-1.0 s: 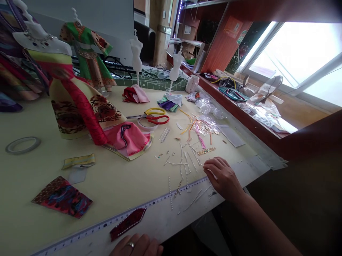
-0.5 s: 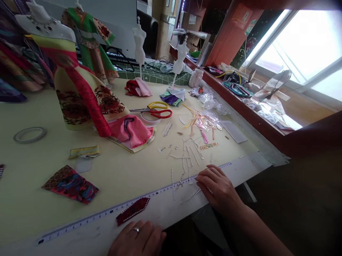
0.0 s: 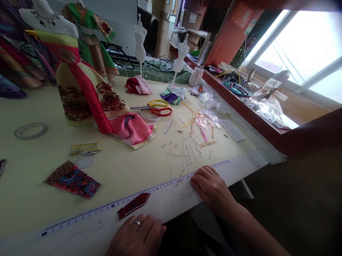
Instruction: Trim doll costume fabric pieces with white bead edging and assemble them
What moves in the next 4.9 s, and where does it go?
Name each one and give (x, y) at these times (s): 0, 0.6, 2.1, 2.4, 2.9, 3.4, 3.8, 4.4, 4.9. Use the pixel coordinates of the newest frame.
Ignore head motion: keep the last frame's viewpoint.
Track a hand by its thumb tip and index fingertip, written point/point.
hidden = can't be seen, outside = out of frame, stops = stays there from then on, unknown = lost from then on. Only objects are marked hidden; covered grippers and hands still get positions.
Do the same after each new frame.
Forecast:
tiny white bead snippet: hidden (188, 194) (152, 231) (148, 231) (151, 196) (146, 194) stops
left hand: (158, 227)/(161, 228) (157, 229)/(161, 232) (147, 232)/(152, 239) (143, 233)/(148, 238) (134, 223)/(138, 216) (137, 223)/(141, 213) stops
right hand: (194, 179)/(192, 184) (192, 192)/(192, 199) (156, 231)/(157, 240) (154, 230)/(154, 242) (157, 194)/(153, 200) (152, 191)/(148, 197) (151, 191)/(147, 196) stops

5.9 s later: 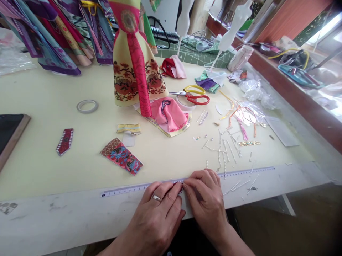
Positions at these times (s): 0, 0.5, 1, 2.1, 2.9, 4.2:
right hand: (189, 182)/(184, 186) (190, 182)/(183, 184) (190, 183)/(184, 185) (193, 185)/(183, 182) (195, 186)/(184, 184) (192, 194)/(183, 186)

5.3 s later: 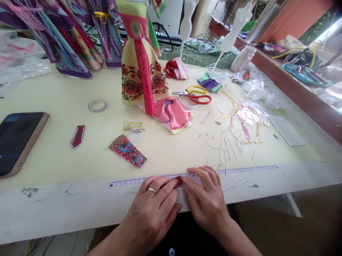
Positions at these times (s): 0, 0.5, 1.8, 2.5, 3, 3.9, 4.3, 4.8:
dark red pointed fabric piece with bead edging: (177, 181) (177, 181) (175, 184) (178, 191) (154, 204) (107, 185) (49, 149) (57, 144)
left hand: (178, 202)/(181, 193) (180, 202)/(184, 191) (168, 186)/(169, 183) (170, 190)/(171, 193) (159, 212)/(162, 198) (103, 178)/(107, 180) (48, 144)/(60, 138) (46, 135)/(56, 121)
right hand: (190, 186)/(182, 179) (189, 187)/(181, 179) (200, 187)/(193, 177) (188, 190)/(182, 177) (166, 210)/(158, 210) (159, 197)/(155, 184) (171, 189)/(166, 181) (172, 190)/(167, 183)

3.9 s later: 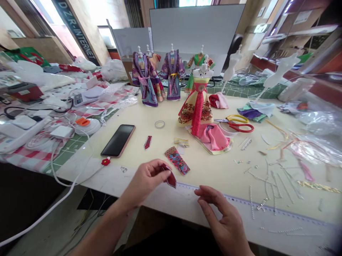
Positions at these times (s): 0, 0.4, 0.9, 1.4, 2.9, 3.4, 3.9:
dark red pointed fabric piece with bead edging: (170, 177) (137, 147) (140, 144) stops
red and blue patterned fabric piece: (177, 161) (177, 161) (177, 161) (177, 161) (208, 204) (201, 196) (201, 194)
left hand: (171, 171)/(171, 174) (139, 144)/(143, 141) (139, 138)/(143, 131) (158, 145)/(161, 143) (205, 197)/(201, 178) (196, 180)/(194, 187) (193, 175)/(193, 185)
right hand: (203, 201)/(201, 188) (213, 199)/(208, 191) (212, 201)/(208, 193) (213, 202)/(208, 194) unknown

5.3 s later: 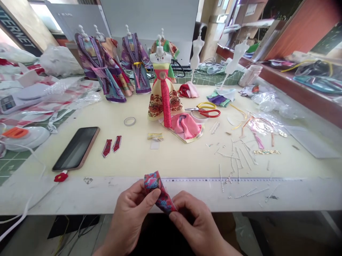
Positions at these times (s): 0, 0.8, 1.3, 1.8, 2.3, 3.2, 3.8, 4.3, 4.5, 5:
red and blue patterned fabric piece: (159, 192) (183, 176) (184, 173) (183, 175) (183, 175) (182, 172) (174, 173) (182, 179) stops
white bead strand: (227, 156) (227, 156) (227, 156) (227, 156) (227, 156) (227, 156) (227, 156) (224, 153) stops
left hand: (162, 188)/(161, 187) (169, 164)/(166, 147) (180, 199)/(179, 170) (175, 195)/(177, 170) (179, 199)/(181, 170) (196, 216)/(202, 184) (181, 194)/(184, 178) (172, 187)/(182, 176) (167, 185)/(176, 175) (181, 179)/(187, 171)
right hand: (172, 213)/(173, 220) (199, 177)/(200, 164) (187, 208)/(188, 182) (199, 204)/(194, 189) (223, 228)/(217, 224) (222, 228)/(215, 228) (253, 186)/(245, 183) (225, 149)/(222, 151) (224, 148)/(225, 152) (224, 149)/(226, 152)

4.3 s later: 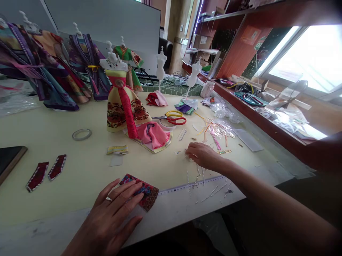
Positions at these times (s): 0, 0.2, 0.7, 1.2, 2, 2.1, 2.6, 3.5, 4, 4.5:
white bead strand: (190, 158) (189, 157) (189, 157) (187, 152) (193, 153) (193, 153) (191, 155) (187, 152) (187, 153) (189, 150)
left hand: (134, 211)/(145, 195) (128, 210)/(139, 196) (142, 200)/(150, 188) (188, 159)/(186, 155) unknown
right hand: (190, 155)/(188, 157) (190, 154)/(191, 157) (190, 155)/(192, 158) (188, 157)/(191, 157) (197, 154)/(193, 155) (198, 155)/(194, 155) (197, 155)/(194, 157) (192, 157)/(193, 161) (192, 156)/(189, 159) (194, 150)/(191, 149)

